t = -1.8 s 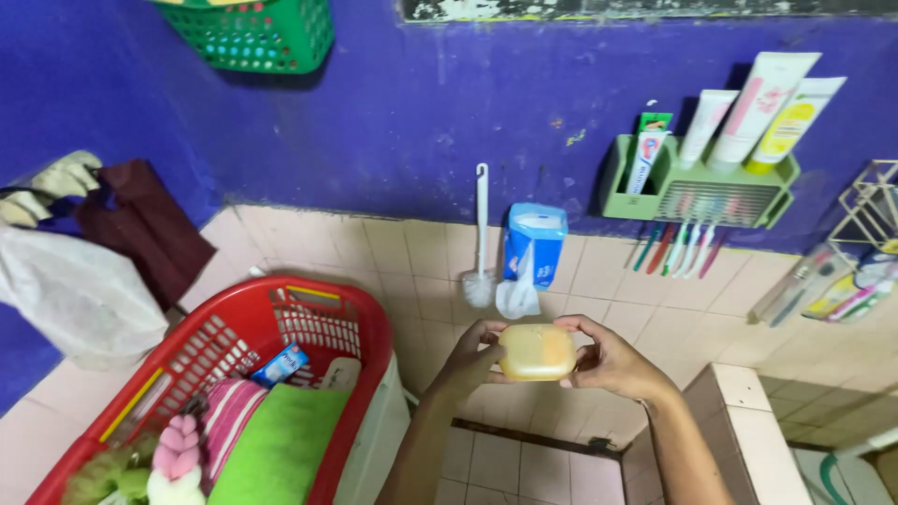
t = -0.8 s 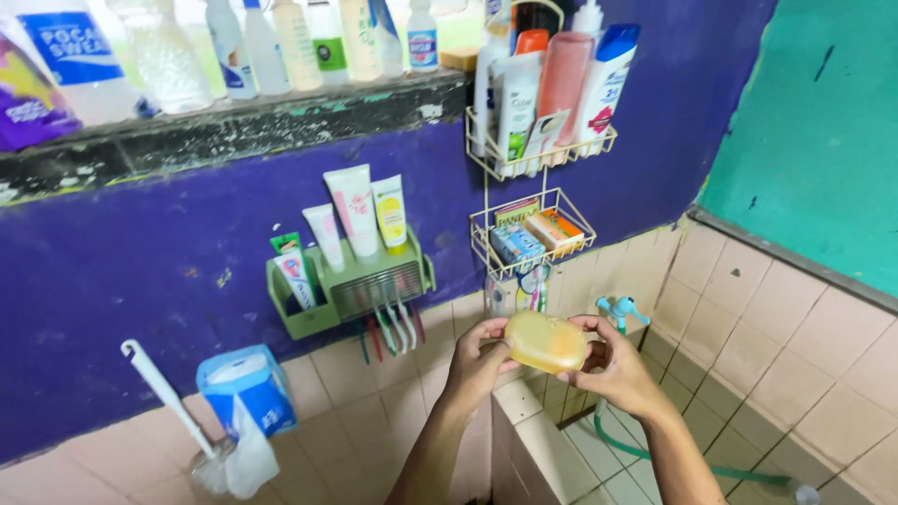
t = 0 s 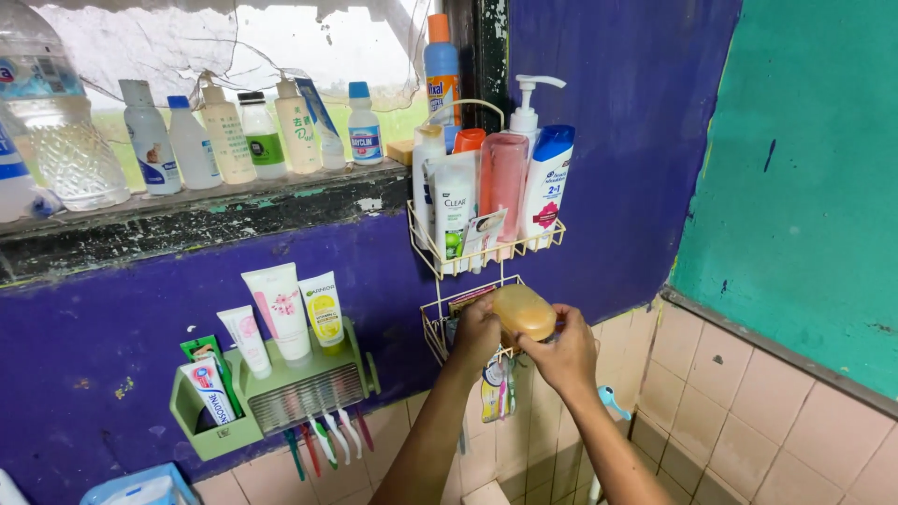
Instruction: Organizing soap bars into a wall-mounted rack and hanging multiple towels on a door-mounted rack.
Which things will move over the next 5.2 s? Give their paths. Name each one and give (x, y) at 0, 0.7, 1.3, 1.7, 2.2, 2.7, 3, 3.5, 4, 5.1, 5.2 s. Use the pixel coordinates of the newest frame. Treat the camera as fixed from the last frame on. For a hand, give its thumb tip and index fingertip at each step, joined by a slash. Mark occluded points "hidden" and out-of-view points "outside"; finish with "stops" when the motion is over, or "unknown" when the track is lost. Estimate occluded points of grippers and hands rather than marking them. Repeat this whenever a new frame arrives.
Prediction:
left hand: (500, 322)/(510, 291) (503, 316)/(498, 284) (502, 355)/(516, 329) (445, 447)/(448, 413) outside outside outside outside outside outside outside
right hand: (518, 338)/(553, 313) (511, 326)/(553, 296) (515, 358)/(550, 327) (472, 442)/(486, 418) outside outside outside outside outside outside outside

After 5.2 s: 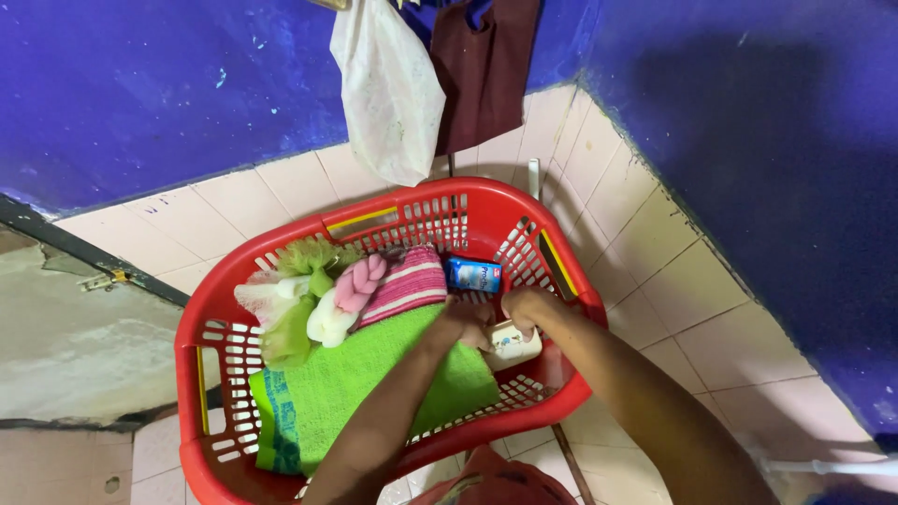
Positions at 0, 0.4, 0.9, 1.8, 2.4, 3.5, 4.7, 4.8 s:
cream soap case with cartoon print: (512, 344) (511, 331) (478, 322) (450, 375) outside outside hidden hidden
left hand: (488, 354)/(485, 337) (492, 342)/(491, 314) (455, 328)/(455, 296) (406, 372)/(404, 352) outside/(543, 494) unknown
right hand: (529, 339)/(514, 323) (530, 330)/(515, 306) (493, 325)/(485, 293) (466, 390)/(481, 348) outside unknown

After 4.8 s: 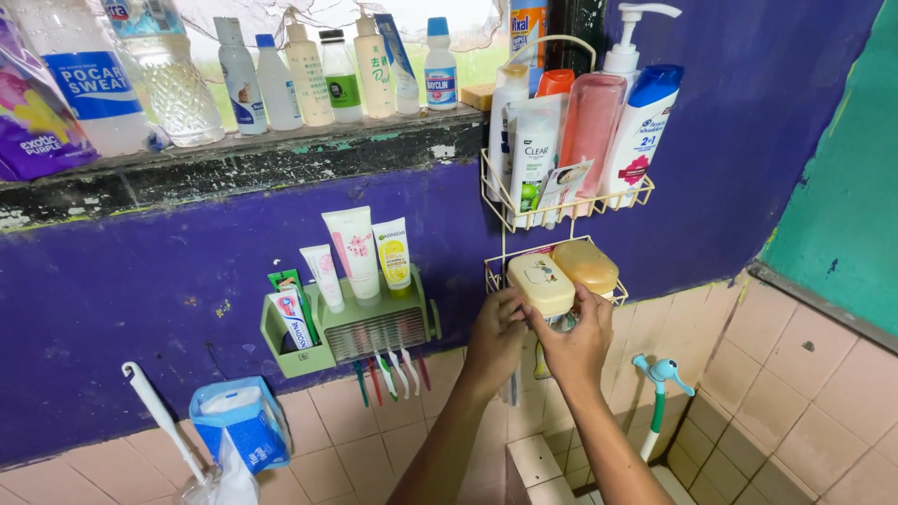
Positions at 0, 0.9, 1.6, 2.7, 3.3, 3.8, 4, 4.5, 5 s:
left hand: (519, 324)/(514, 286) (489, 361)/(487, 324) outside/(285, 488) outside outside outside outside outside outside
right hand: (529, 310)/(575, 285) (525, 340)/(554, 323) (338, 480)/(352, 471) outside outside outside outside outside outside

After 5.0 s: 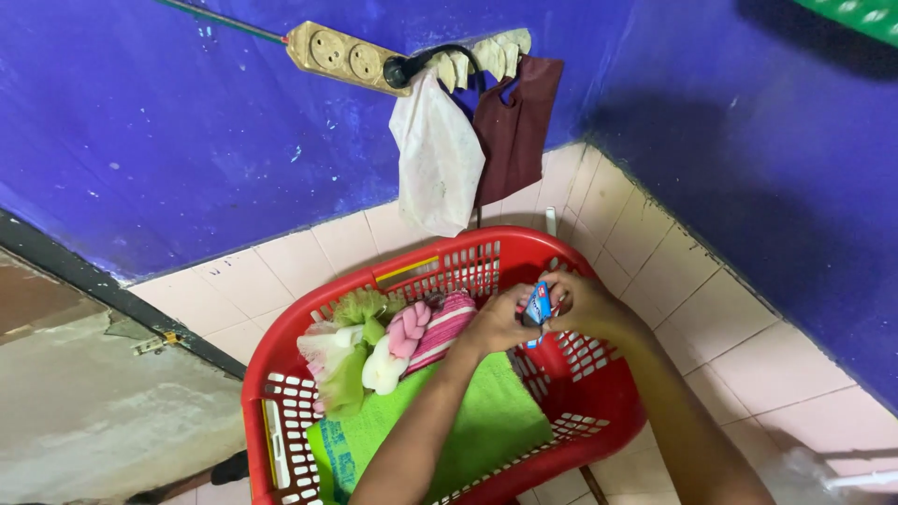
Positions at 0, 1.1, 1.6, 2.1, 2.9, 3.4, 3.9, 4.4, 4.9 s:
small blue packet: (537, 309) (546, 479) outside outside hidden hidden hidden hidden hidden
left hand: (541, 334)/(537, 295) outside/(549, 471) outside outside unknown
right hand: (549, 329)/(546, 283) outside/(562, 441) outside outside unknown

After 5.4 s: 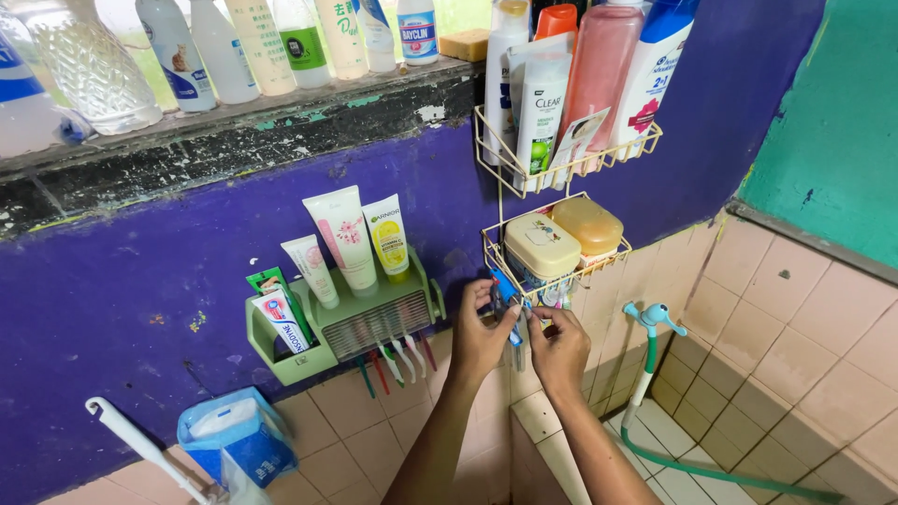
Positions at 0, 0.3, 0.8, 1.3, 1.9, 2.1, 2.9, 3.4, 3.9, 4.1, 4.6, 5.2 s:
left hand: (518, 308)/(490, 282) (525, 314)/(498, 289) (527, 318)/(499, 292) (524, 320)/(500, 294) (524, 323)/(495, 292) (524, 328)/(492, 295) (522, 379)/(486, 344) (513, 434)/(489, 409) outside/(458, 492) outside outside outside
right hand: (530, 317)/(532, 312) (538, 322)/(539, 318) (549, 327)/(548, 325) (538, 342)/(538, 343) (526, 337)/(524, 332) (528, 338)/(526, 334) (540, 374)/(538, 367) (519, 419)/(519, 415) (473, 486)/(470, 483) outside outside outside

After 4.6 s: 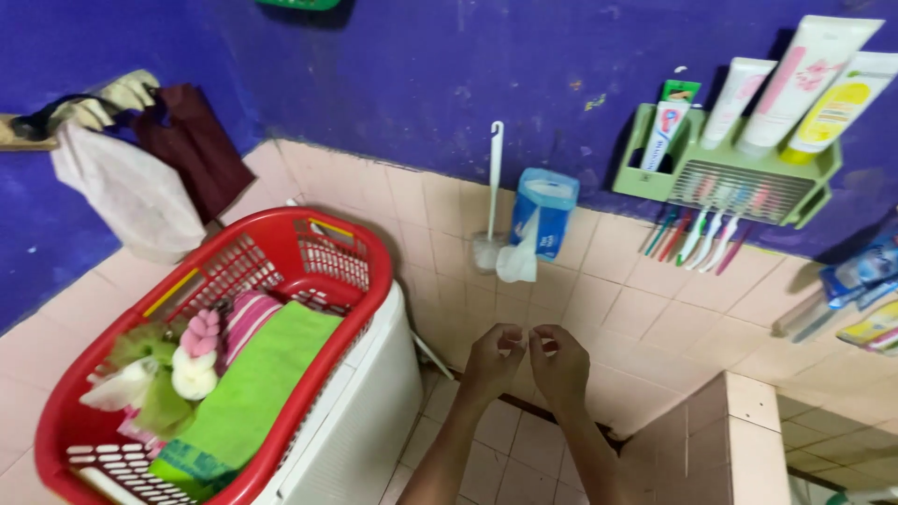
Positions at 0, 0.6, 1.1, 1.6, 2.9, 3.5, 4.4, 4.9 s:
green and white mesh bath sponge: (140, 376) (140, 376) (140, 376) (137, 348) (172, 365) (144, 365) (161, 350) (158, 350)
left hand: (523, 343)/(520, 331) (343, 363)/(346, 351) (195, 352)/(190, 344) (125, 360)/(104, 355) (132, 349)/(127, 345) (109, 330)/(115, 328) (97, 298)/(92, 294) (93, 299)/(96, 295)
right hand: (534, 333)/(536, 332) (357, 349)/(360, 344) (210, 317)/(211, 306) (147, 333)/(135, 317) (196, 345)/(189, 348) (138, 328)/(111, 323) (141, 325)/(142, 323) (119, 312)/(112, 312)

